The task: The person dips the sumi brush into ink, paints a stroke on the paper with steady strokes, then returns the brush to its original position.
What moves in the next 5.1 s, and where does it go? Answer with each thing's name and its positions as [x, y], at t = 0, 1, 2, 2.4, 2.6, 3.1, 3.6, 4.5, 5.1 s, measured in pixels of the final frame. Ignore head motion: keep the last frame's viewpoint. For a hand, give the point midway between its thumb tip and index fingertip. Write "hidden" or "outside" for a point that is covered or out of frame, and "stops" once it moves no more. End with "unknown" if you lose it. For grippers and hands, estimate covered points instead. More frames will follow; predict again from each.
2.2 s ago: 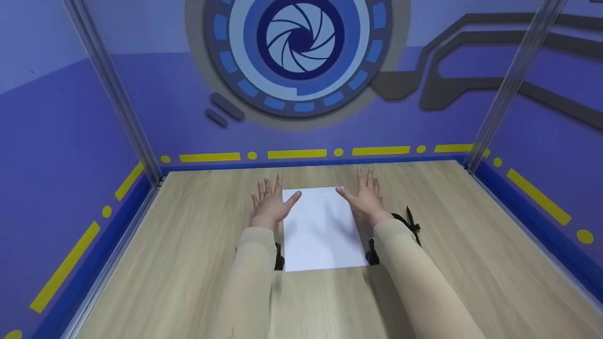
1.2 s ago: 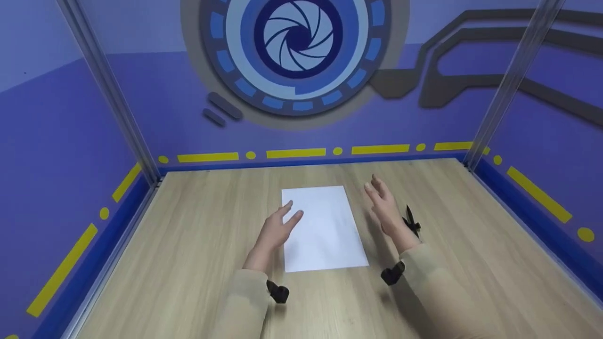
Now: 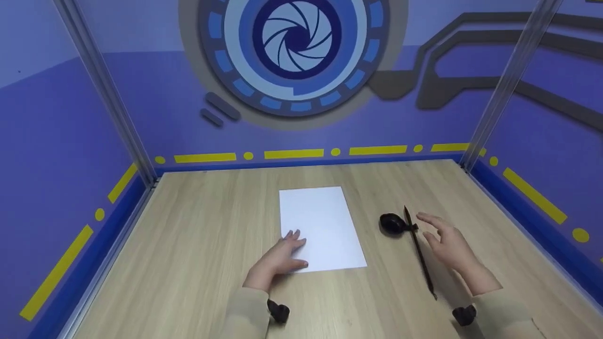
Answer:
dark sumi brush: [419, 252] [421, 250] [451, 178] [462, 181] [459, 188] [445, 198] stops
right hand: [422, 227] [420, 255] [447, 187] [464, 188] [460, 195] [444, 205] [440, 207] [444, 207] [440, 210]

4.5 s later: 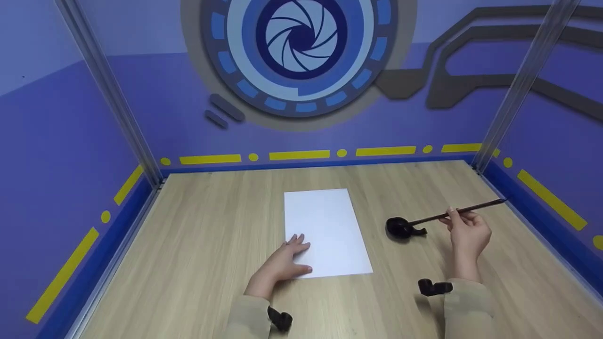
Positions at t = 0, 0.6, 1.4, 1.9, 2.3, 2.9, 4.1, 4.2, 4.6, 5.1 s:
dark sumi brush: [453, 213] [452, 214] [450, 211] [453, 210] [451, 212] [450, 209] [444, 206] [444, 206] [444, 205] [461, 198]
right hand: [454, 212] [450, 215] [451, 212] [455, 210] [452, 212] [454, 207] [447, 205] [447, 204] [447, 205] [457, 200]

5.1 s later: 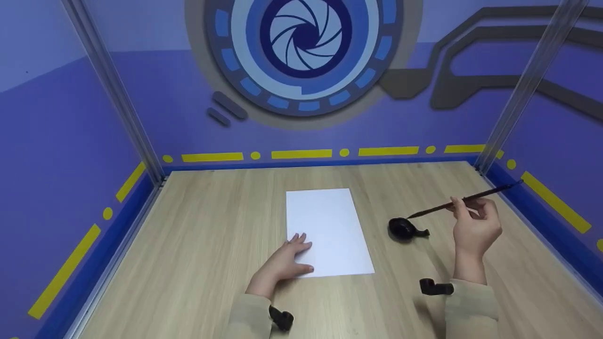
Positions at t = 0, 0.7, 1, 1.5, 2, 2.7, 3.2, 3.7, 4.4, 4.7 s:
dark sumi brush: [464, 200] [448, 201] [422, 193] [371, 182] [339, 188] [329, 194] [327, 195] [327, 194] [329, 193] [332, 193]
right hand: [461, 201] [457, 201] [430, 193] [380, 181] [346, 187] [333, 193] stops

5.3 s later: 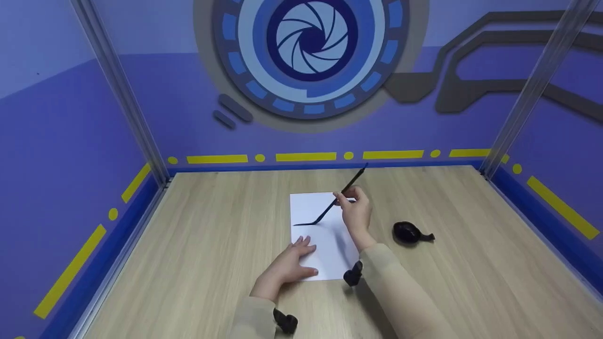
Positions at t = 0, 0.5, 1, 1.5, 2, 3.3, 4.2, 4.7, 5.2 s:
dark sumi brush: [340, 195] [345, 193] [349, 193] [353, 193] [359, 192] [370, 192] [378, 191] [382, 190] [393, 180]
right hand: [342, 196] [345, 195] [350, 195] [353, 196] [358, 195] [370, 194] [377, 194] [380, 193] [393, 182]

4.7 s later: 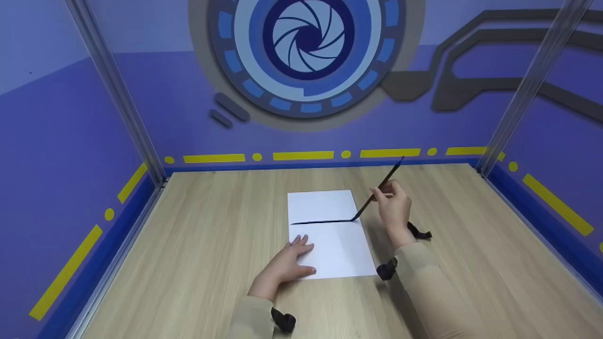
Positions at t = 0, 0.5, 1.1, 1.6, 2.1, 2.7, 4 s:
dark sumi brush: [379, 188] [390, 178] [426, 177] [439, 197] [434, 217] [433, 243] [432, 256]
right hand: [378, 191] [391, 180] [424, 179] [433, 200] [433, 219] [433, 248] [430, 260]

